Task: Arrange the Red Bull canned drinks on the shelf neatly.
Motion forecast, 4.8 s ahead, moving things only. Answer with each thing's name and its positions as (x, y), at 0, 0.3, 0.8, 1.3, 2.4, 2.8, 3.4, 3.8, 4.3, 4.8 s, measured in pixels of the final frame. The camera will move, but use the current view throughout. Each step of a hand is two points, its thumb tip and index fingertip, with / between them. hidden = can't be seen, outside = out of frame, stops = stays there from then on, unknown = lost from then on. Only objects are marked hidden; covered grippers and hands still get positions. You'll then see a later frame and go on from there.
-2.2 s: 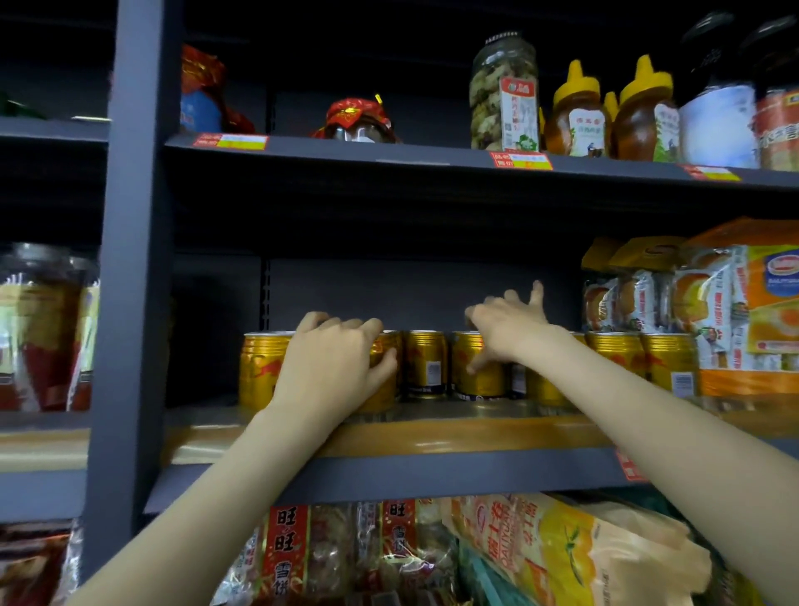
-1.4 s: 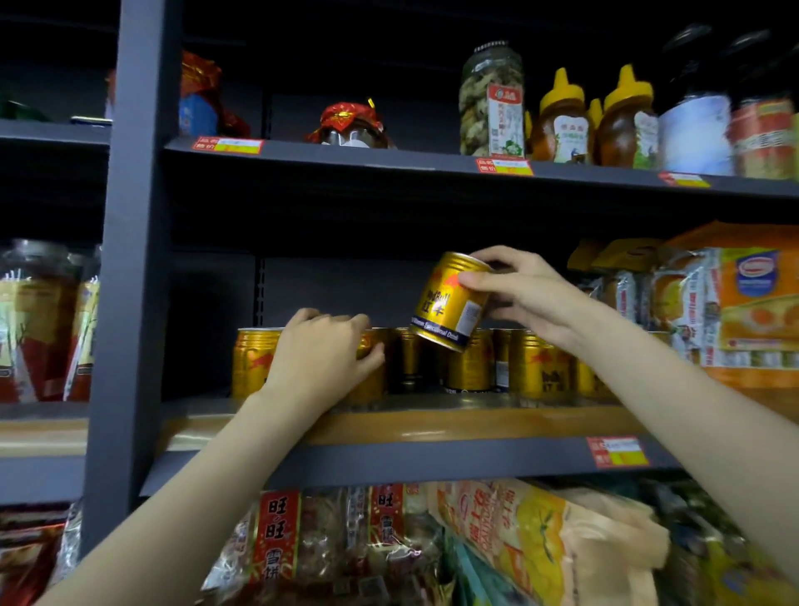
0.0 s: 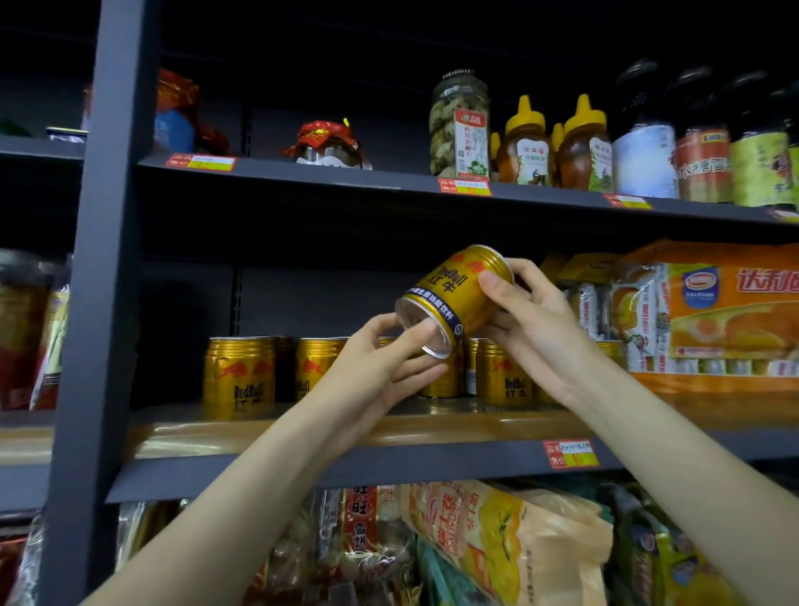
gold Red Bull can: (454, 300) (453, 300) (449, 322) (471, 330) (443, 371) stops
gold Red Bull can: (384, 363) (384, 363) (384, 363) (384, 363) (384, 363) (384, 363) (388, 362) (440, 315) (469, 307) (453, 314)
left hand: (435, 326)/(429, 316) (420, 312)/(417, 299) (446, 360)/(418, 295) (413, 363)/(412, 323) (360, 363)/(353, 320) (360, 351)/(355, 316) (357, 359)/(349, 332) (352, 335)/(347, 298) (453, 347)/(430, 321) (449, 353)/(415, 261)
right hand: (482, 279)/(479, 266) (481, 289)/(475, 268) (474, 302)/(468, 285) (449, 359)/(481, 272) (439, 378)/(445, 337) (391, 360)/(380, 315) (377, 354)/(361, 331) (446, 310)/(442, 268) (487, 320)/(471, 248) (486, 288)/(456, 293)

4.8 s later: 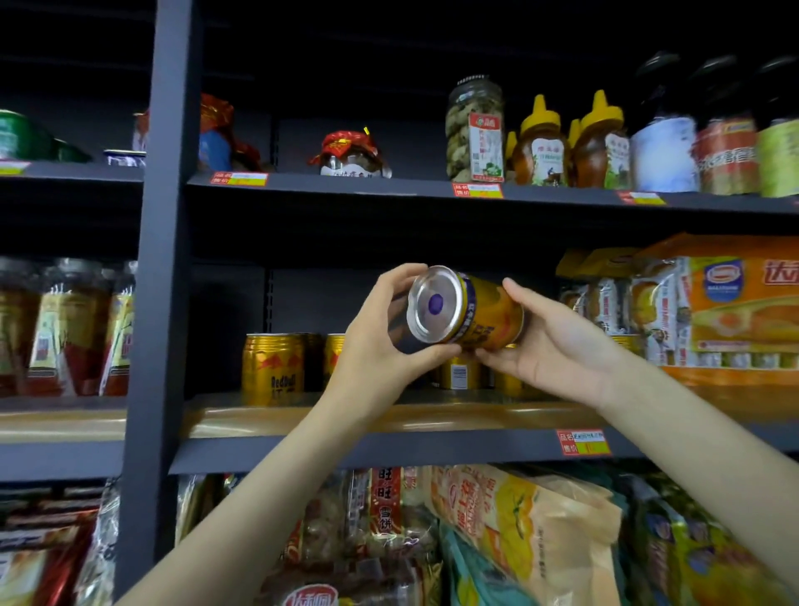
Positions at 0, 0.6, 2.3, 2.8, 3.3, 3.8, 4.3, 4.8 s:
gold Red Bull can: (464, 310) (458, 317) outside hidden hidden hidden hidden hidden
left hand: (462, 346)/(430, 263) (463, 354)/(432, 260) outside unknown
right hand: (498, 286)/(471, 290) (493, 293)/(473, 300) outside unknown

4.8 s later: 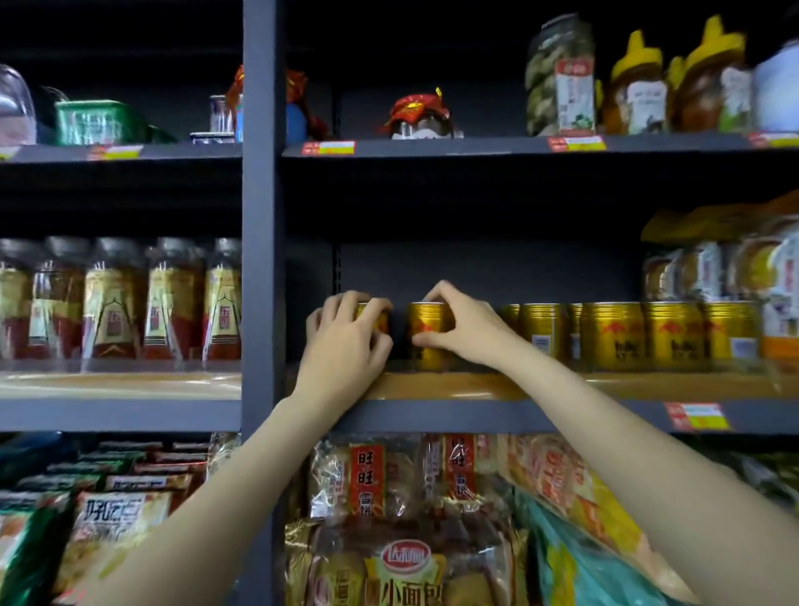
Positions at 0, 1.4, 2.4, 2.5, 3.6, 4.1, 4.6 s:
gold Red Bull can: (431, 334) (435, 272) (457, 270) (457, 276) (526, 326) (564, 332) (545, 337)
left hand: (380, 328)/(384, 304) (447, 306)/(424, 236) (455, 315)/(439, 268) (455, 323)/(439, 280) (400, 306)/(400, 306) (458, 301)/(456, 288) (392, 296)/(387, 291)
right hand: (406, 335)/(419, 305) (487, 258)/(476, 263) (498, 272)/(504, 235) (491, 287)/(500, 234) (500, 326)/(523, 300) (537, 339)/(555, 301) (434, 316)/(437, 283)

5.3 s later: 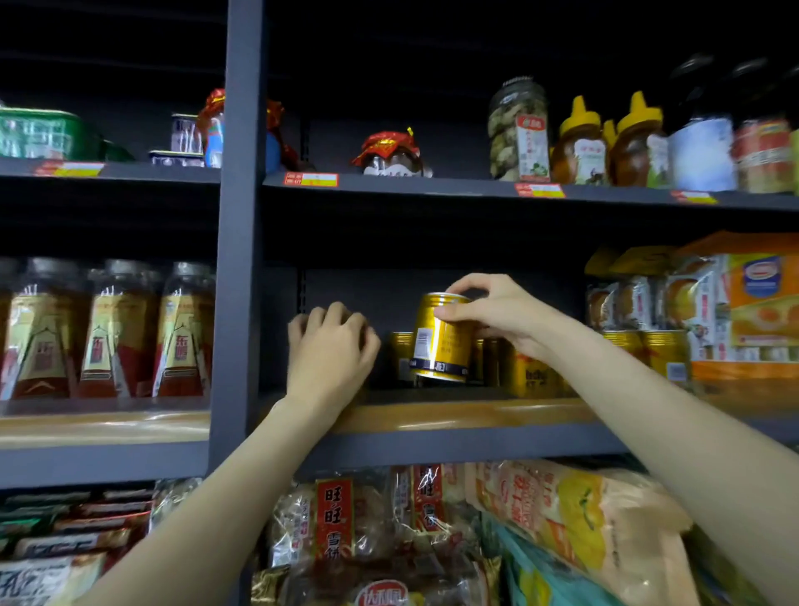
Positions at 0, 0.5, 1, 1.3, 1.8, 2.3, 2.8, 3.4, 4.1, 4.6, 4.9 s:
gold Red Bull can: (443, 337) (427, 313) (428, 302) (442, 309) (428, 319) (446, 314) (462, 311) (472, 356) (457, 356) (460, 362) (460, 362)
gold Red Bull can: (402, 356) (402, 356) (402, 356) (402, 356) (402, 356) (402, 356) (402, 356) (402, 356) (402, 356) (401, 354) (433, 321)
left hand: (367, 321)/(360, 321) (425, 366)/(402, 285) (415, 324)/(387, 288) (455, 350)/(418, 249) (421, 361)/(406, 305) (429, 356)/(404, 306) (428, 354)/(414, 313) (374, 343)/(375, 332) (364, 353)/(365, 347) (369, 347)/(368, 350) (372, 342)/(372, 325)
right hand: (432, 309)/(437, 293) (454, 276)/(452, 295) (458, 305)/(453, 293) (463, 301)/(437, 309) (454, 331)/(452, 286) (473, 342)/(472, 287) (457, 319)/(474, 276) (457, 365)/(453, 330) (447, 359)/(442, 318) (378, 345)/(383, 321) (416, 297)/(427, 273)

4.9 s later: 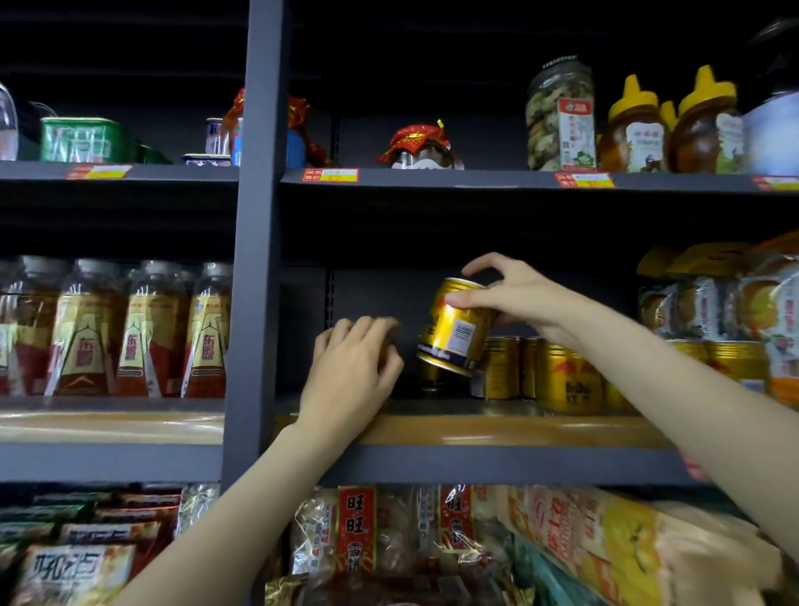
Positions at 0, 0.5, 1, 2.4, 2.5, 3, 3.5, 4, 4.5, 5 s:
gold Red Bull can: (457, 326) (492, 302) (490, 322) (546, 328) (546, 339) (505, 378) stops
gold Red Bull can: (431, 377) (431, 377) (431, 377) (431, 377) (431, 377) (431, 377) (431, 377) (424, 358) (454, 343) (544, 283)
left hand: (394, 345)/(396, 328) (482, 360)/(445, 291) (465, 345)/(436, 285) (415, 343)/(416, 307) (402, 347)/(399, 321) (395, 350)/(398, 334) (395, 347)/(398, 321) (397, 356)/(396, 339) (398, 346)/(396, 329) (539, 364)/(490, 272)
right hand: (442, 299)/(455, 272) (521, 303)/(501, 285) (528, 311)/(507, 301) (509, 318)/(529, 265) (501, 316)/(515, 289) (494, 385)/(500, 334) (461, 364)/(467, 315) (429, 371)/(408, 342) (445, 331)/(427, 312) (553, 288)/(532, 229)

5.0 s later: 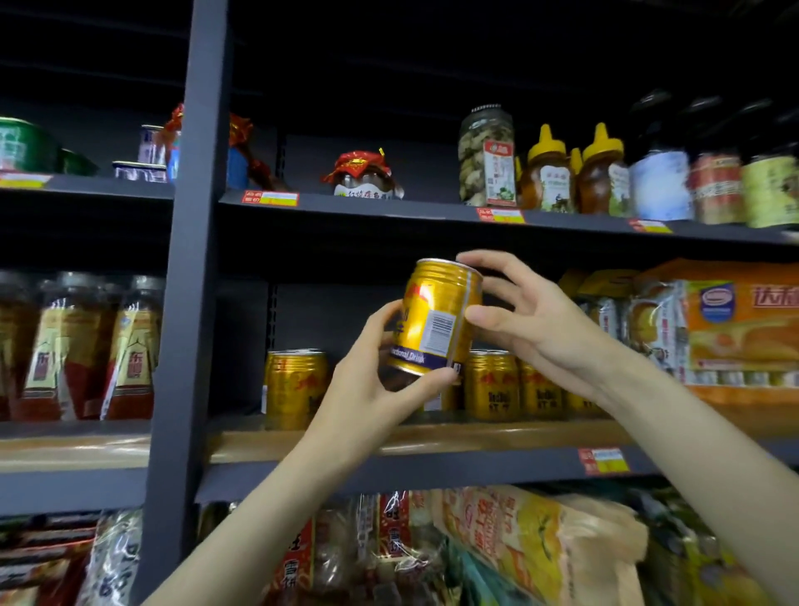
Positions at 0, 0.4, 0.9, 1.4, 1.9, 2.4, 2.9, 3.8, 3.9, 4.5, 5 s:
gold Red Bull can: (436, 317) (448, 331) (425, 339) (417, 345) (433, 341) (417, 347) (455, 331) (437, 384) (436, 382) (431, 387) (431, 387)
gold Red Bull can: hidden hidden hidden hidden hidden hidden hidden hidden hidden (299, 381) (356, 377)
left hand: (455, 379)/(419, 296) (449, 381)/(422, 326) (420, 390)/(395, 309) (414, 380)/(390, 298) (423, 386)/(401, 309) (403, 404)/(399, 350) (360, 354)/(363, 319) (330, 367)/(329, 334) (328, 375)/(322, 330) (280, 372)/(281, 334) (291, 375)/(293, 338)
right hand: (468, 312)/(454, 259) (473, 318)/(461, 284) (459, 333)/(450, 303) (459, 338)/(449, 330) (462, 329)/(455, 311) (439, 362)/(445, 306) (433, 316)/(443, 284) (425, 394)/(431, 343) (422, 391)/(427, 340) (302, 379)/(276, 345) (349, 364)/(340, 340)

